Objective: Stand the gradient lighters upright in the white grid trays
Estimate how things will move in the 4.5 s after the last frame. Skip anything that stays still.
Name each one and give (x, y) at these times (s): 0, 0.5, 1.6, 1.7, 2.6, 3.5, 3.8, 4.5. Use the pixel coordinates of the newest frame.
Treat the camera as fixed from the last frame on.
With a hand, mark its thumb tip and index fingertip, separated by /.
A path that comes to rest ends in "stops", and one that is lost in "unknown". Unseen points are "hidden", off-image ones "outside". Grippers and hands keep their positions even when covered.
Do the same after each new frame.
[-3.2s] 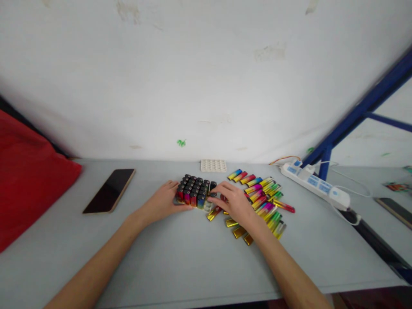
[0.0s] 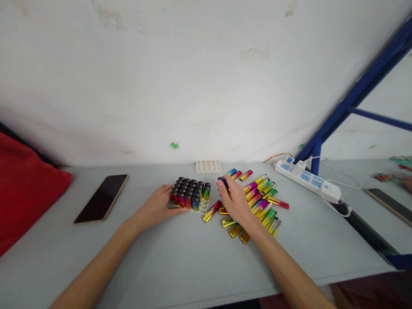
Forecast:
blue-gold gradient lighter: (224, 183) (211, 195) (205, 193) (205, 193) (205, 193) (205, 193) (205, 193) hidden
red-gold gradient lighter: (246, 175) (246, 175) (246, 175) (246, 174) (238, 174) (230, 187) (227, 182) (210, 198)
right hand: (217, 181)/(219, 189) (203, 196)/(212, 203) (236, 179)/(240, 171) (237, 182)/(242, 172) (233, 174)/(241, 158) (227, 174)/(230, 192) (227, 172)/(218, 184) (203, 200)/(208, 203)

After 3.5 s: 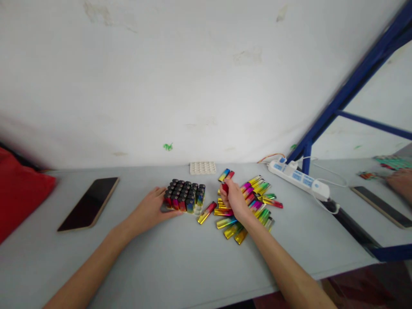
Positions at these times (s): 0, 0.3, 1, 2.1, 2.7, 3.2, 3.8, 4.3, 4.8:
red-gold gradient lighter: (225, 188) (222, 183) (204, 200) (200, 201) (200, 201) (200, 201) (200, 201) (200, 201) hidden
silver-gold gradient lighter: hidden hidden hidden (262, 177) (254, 177) (240, 171) (219, 187) (216, 195) (205, 207)
right hand: (221, 175)/(225, 193) (222, 174)/(213, 185) (198, 202)/(203, 205) (258, 175)/(260, 172) (247, 176)/(255, 176) (235, 168)/(234, 170) (210, 184)/(219, 199) (205, 192)/(212, 200) (195, 209)/(202, 213)

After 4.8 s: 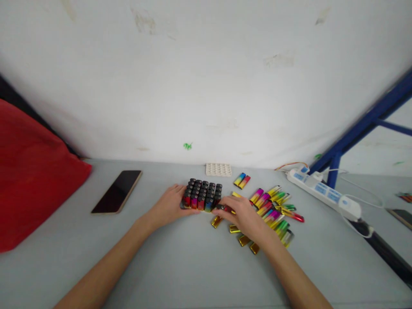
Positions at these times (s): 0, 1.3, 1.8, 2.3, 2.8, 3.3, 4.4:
white grid tray filled with lighters: (202, 197) hidden (205, 166) stops
white grid tray: (218, 170) (220, 180) (203, 193) (210, 194) (215, 197) stops
silver-gold gradient lighter: (223, 209) hidden (219, 169) stops
red-gold gradient lighter: (245, 182) (245, 182) (245, 182) (246, 183) (247, 184) (252, 175) (236, 185)
right hand: (212, 209)/(217, 214) (230, 192)/(227, 193) (212, 205)/(212, 205) (240, 184)/(237, 177) (245, 183)/(244, 179) (248, 174)/(247, 172) (229, 182)/(229, 193)

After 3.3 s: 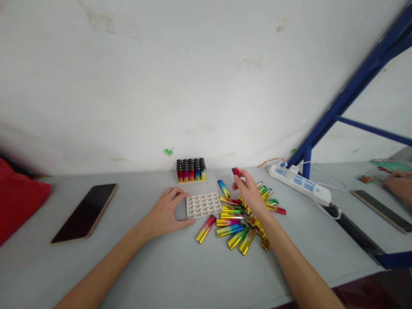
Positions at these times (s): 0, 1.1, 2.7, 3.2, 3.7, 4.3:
red-gold gradient lighter: (236, 176) (221, 189) (190, 193) stops
blue-gold gradient lighter: (223, 188) hidden (225, 179) (224, 189) (212, 191) (200, 194)
right hand: (232, 175)/(231, 174) (213, 186)/(215, 197) (223, 182)/(219, 179) (214, 182)/(220, 196) (207, 189)/(209, 197) (194, 195)/(197, 201)

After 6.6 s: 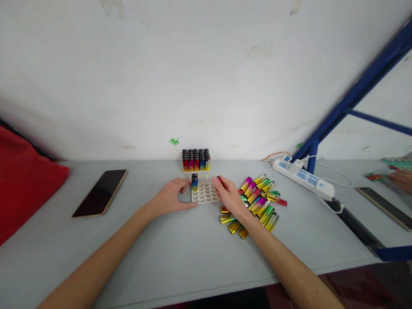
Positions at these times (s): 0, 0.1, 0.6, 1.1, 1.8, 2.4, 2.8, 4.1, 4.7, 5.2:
red-gold gradient lighter: (220, 185) (222, 183) (220, 180) (205, 185) (194, 187) stops
purple-gold gradient lighter: (245, 185) (245, 185) (245, 185) (245, 185) (239, 181) (236, 178) (231, 174) (218, 180) (209, 187) (204, 189)

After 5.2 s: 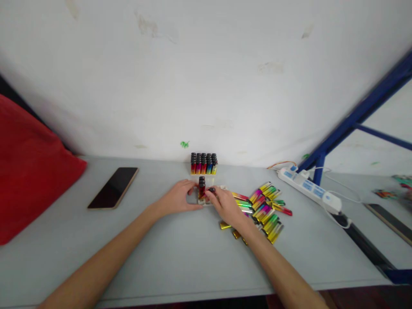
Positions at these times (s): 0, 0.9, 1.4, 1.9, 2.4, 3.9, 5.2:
purple-gold gradient lighter: (210, 191) (201, 193) (201, 193) (201, 193) (201, 193) hidden hidden
silver-gold gradient lighter: hidden hidden (262, 180) (237, 182) (232, 181) (203, 195) (198, 197)
red-gold gradient lighter: (237, 195) (237, 195) (237, 195) (237, 195) (237, 195) (237, 195) (237, 181)
right hand: (204, 193)/(204, 198) (251, 181)/(252, 181) (259, 183)/(258, 173) (233, 177)/(231, 175) (226, 176)/(230, 191) (197, 201)/(203, 197) (235, 183)/(235, 181)

